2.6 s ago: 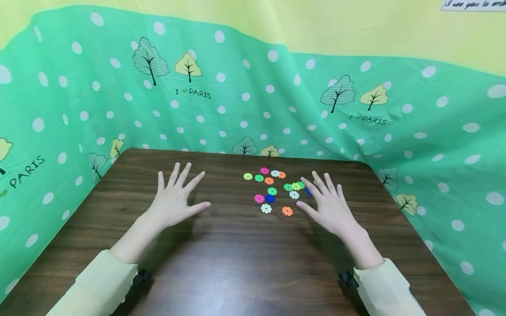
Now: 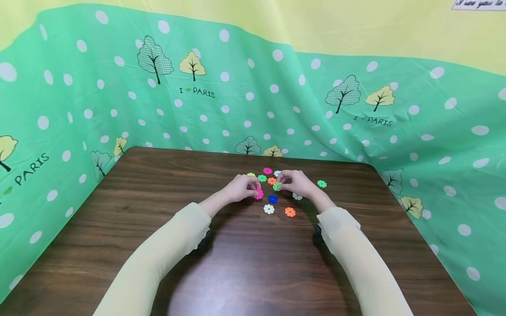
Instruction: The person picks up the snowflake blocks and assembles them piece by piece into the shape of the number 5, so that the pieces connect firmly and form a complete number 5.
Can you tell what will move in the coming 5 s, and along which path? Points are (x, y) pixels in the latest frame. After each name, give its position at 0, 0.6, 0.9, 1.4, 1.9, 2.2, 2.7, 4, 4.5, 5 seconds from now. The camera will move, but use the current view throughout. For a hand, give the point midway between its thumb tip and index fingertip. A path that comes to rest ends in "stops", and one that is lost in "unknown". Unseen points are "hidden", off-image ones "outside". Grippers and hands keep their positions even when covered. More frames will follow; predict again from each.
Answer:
pink snowflake block: (259, 194) (250, 179) (247, 181) (245, 184) (242, 189) (244, 192) (243, 200) (231, 197) stops
green snowflake block: (277, 186) (272, 182) (266, 180) (259, 184) (254, 187) (254, 191) (251, 198) (240, 197) stops
left hand: (266, 193) (257, 178) (254, 179) (251, 181) (249, 186) (251, 189) (249, 197) (240, 195) stops
right hand: (285, 186) (281, 183) (277, 182) (268, 187) (264, 191) (262, 193) (261, 200) (275, 206) (274, 209) (277, 204)

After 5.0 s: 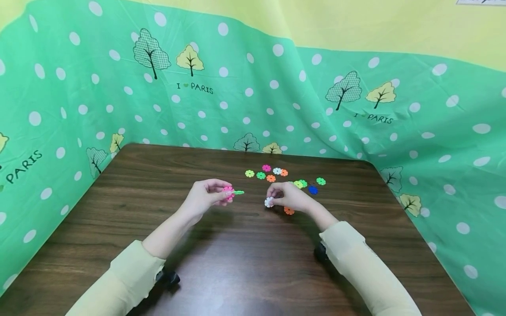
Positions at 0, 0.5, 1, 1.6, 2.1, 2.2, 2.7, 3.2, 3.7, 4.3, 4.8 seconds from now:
green snowflake block: (239, 192) (245, 191) (248, 194) (249, 198) (249, 200) (248, 201) (241, 196) (234, 198) (234, 196) (237, 191) (244, 188)
white snowflake block: (269, 202) (265, 193) (259, 194) (259, 199) (257, 201) (257, 203) (251, 199) (243, 200) (242, 198) (245, 193) (251, 189)
orange snowflake block: (289, 211) (289, 211) (289, 211) (289, 211) (289, 211) (289, 211) (289, 211) (289, 211) (289, 207) (282, 196) (270, 188)
left hand: (239, 191) (245, 189) (248, 191) (252, 194) (253, 197) (253, 198) (249, 196) (240, 198) (239, 196) (241, 192) (247, 188)
right hand: (276, 202) (272, 191) (267, 192) (265, 195) (264, 196) (263, 196) (271, 192) (289, 204) (294, 210) (287, 198) (277, 188)

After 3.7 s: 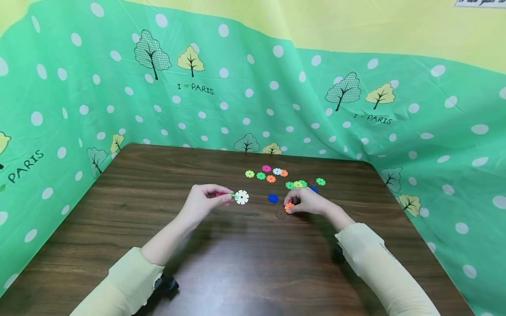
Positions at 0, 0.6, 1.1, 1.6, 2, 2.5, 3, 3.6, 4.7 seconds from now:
pink snowflake block: (221, 195) (225, 191) (230, 188) (230, 190) (228, 190) (227, 193) (227, 192) hidden hidden
green snowflake block: (234, 196) (237, 191) (244, 188) (242, 189) (241, 189) (241, 193) (241, 192) (237, 197) (229, 195)
white snowflake block: (242, 197) (245, 193) (252, 188) (253, 190) (251, 191) (251, 195) (251, 196) (249, 201) (240, 201)
orange snowflake block: (289, 207) (282, 196) (270, 188) (265, 189) (263, 191) (263, 194) (262, 196) (258, 195) (250, 197)
left hand: (239, 196) (242, 192) (247, 188) (253, 189) (254, 191) (255, 196) (253, 196) (261, 196) (253, 198)
right hand: (294, 210) (287, 198) (277, 188) (272, 191) (271, 194) (270, 197) (268, 199) (265, 198) (287, 212)

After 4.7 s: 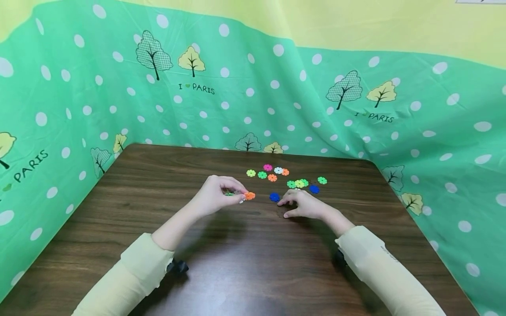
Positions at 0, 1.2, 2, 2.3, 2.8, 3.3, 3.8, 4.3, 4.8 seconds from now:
pink snowflake block: hidden hidden hidden hidden hidden hidden (247, 231) (247, 225) (247, 219)
green snowflake block: (229, 194) hidden hidden hidden hidden hidden (250, 225) (247, 218) (246, 212)
white snowflake block: (241, 199) (243, 196) (247, 199) (248, 200) (249, 200) (252, 202) (253, 215) (249, 208) (247, 204)
orange snowflake block: (250, 196) (252, 192) (257, 194) (257, 196) (258, 195) (259, 195) (257, 206) (250, 199) (247, 194)
brown snowflake block: (281, 212) (274, 196) (267, 195) (266, 196) (265, 196) (266, 192) (259, 195) (251, 191) (247, 186)
right hand: (288, 211) (282, 193) (274, 190) (272, 191) (272, 189) (275, 187) (269, 193) (275, 186) (281, 191)

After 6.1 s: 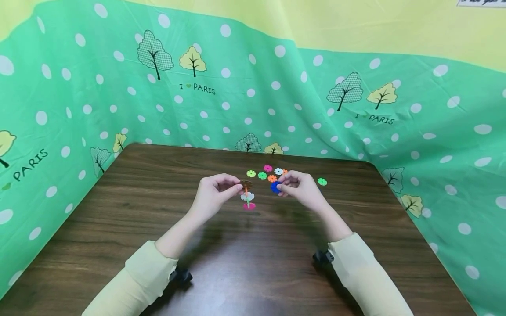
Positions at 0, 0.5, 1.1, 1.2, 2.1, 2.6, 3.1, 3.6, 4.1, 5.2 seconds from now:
pink snowflake block: (250, 206) (251, 208) (252, 206) (252, 206) (252, 192) (253, 163) (251, 153) (252, 160) (252, 159) (225, 159)
green snowflake block: (248, 202) (251, 203) (253, 203) (252, 203) (253, 181) (254, 169) (251, 164) (251, 170) (250, 169) (225, 169)
white snowflake block: (247, 197) (251, 197) (253, 198) (252, 198) (252, 183) (253, 175) (249, 173) (250, 177) (248, 178) (226, 178)
orange snowflake block: (246, 190) (250, 189) (253, 191) (253, 191) (253, 187) (253, 183) (248, 185) (249, 188) (245, 189) (226, 188)
brown snowflake block: (245, 185) (249, 184) (253, 186) (253, 186) (252, 188) (253, 193) (250, 194) (249, 196) (244, 197) (229, 195)
blue snowflake block: (276, 188) (269, 188) (265, 189) (265, 189) (263, 189) (261, 192) (257, 195) (258, 195) (254, 198) (238, 197)
left hand: (248, 187) (253, 187) (257, 190) (257, 189) (256, 188) (257, 195) (256, 196) (259, 195) (263, 199) (244, 197)
right hand: (286, 186) (278, 184) (273, 185) (272, 186) (272, 184) (272, 191) (268, 196) (268, 196) (268, 198) (305, 192)

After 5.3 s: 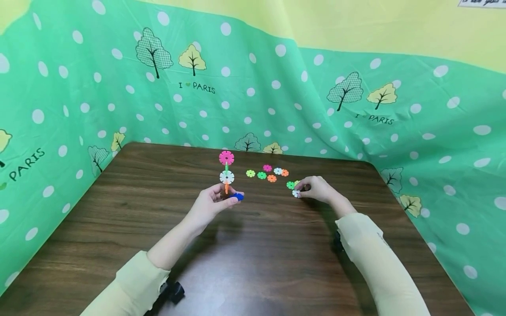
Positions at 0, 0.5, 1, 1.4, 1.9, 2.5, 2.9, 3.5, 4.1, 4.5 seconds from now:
pink snowflake block: (227, 158) (232, 155) (232, 153) (232, 153) (231, 152) (232, 150) (230, 150) (235, 149) (238, 147) (241, 149)
green snowflake block: (227, 169) (232, 165) (231, 163) (232, 163) (231, 163) (232, 160) (230, 161) (236, 160) (238, 159) (240, 161)
white snowflake block: (227, 177) (231, 173) (231, 172) (231, 171) (230, 171) (231, 169) (230, 169) (236, 169) (239, 168) (240, 170)
orange snowflake block: (227, 188) (230, 185) (230, 183) (230, 182) (229, 182) (231, 181) (229, 181) (235, 180) (239, 180) (240, 182)
brown snowflake block: (230, 195) (233, 192) (232, 190) (232, 189) (231, 189) (233, 187) (231, 187) (238, 187) (241, 188) (241, 190)
blue snowflake block: (239, 197) (241, 192) (241, 191) (241, 191) (240, 190) (242, 188) (240, 188) (247, 188) (253, 188) (252, 191)
white snowflake block: (296, 194) (297, 193) (299, 195) (303, 196) (303, 196) (303, 199) (303, 200) (288, 188) (266, 189) (263, 192)
left hand: (244, 197) (247, 194) (248, 192) (248, 192) (247, 191) (248, 188) (247, 189) (253, 189) (259, 189) (258, 192)
right hand: (305, 193) (305, 194) (307, 196) (309, 196) (308, 197) (308, 199) (307, 201) (293, 187) (273, 189) (270, 192)

